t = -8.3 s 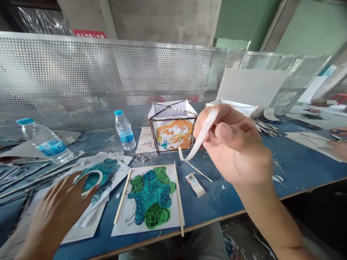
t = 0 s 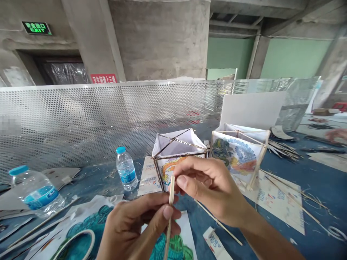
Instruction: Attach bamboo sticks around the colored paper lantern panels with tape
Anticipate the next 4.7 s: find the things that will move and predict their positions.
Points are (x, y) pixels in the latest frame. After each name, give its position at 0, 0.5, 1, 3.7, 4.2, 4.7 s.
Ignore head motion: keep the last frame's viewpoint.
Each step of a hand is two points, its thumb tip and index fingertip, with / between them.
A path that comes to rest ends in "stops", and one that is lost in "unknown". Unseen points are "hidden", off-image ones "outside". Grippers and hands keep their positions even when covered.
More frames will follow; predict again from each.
flat bamboo stick: (169, 220) (169, 215) (167, 222) (161, 205) (160, 201) (164, 199)
right hand: (176, 181)/(173, 185) (177, 179)/(171, 188) (172, 190)/(170, 187) (165, 196)/(162, 201) (165, 192)/(160, 196) (168, 190)/(167, 200)

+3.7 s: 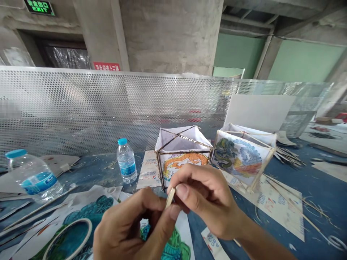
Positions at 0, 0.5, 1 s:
flat bamboo stick: (169, 202) (168, 197) (170, 195)
right hand: (174, 193)/(169, 197) (175, 188)/(168, 192) (178, 186)/(175, 197)

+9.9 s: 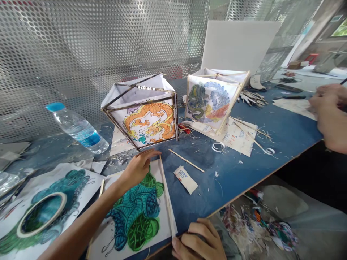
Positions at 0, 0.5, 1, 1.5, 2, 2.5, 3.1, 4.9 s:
thin bamboo stick: (186, 160) (186, 160) (186, 160) (186, 160) (186, 160) (186, 160) (186, 160) (141, 251)
left hand: (158, 158)/(160, 153) (148, 160)/(160, 154) (144, 164)/(160, 154) (153, 195)/(171, 177) (155, 205)/(172, 186) (158, 216)/(174, 190) (151, 223)/(171, 191) outside
right hand: (179, 237)/(175, 242) (182, 236)/(176, 244) (181, 237)/(176, 240) (181, 234)/(177, 238) (181, 237)/(177, 239) (181, 241)/(176, 239) (185, 243)/(177, 236) (167, 242)/(162, 252)

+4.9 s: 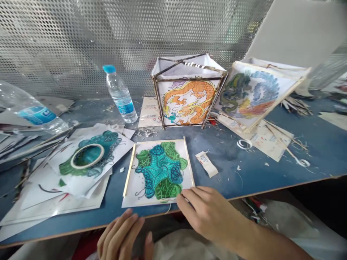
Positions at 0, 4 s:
thin bamboo stick: (163, 202) (216, 155)
right hand: (187, 202)/(182, 208) (187, 198)/(180, 200)

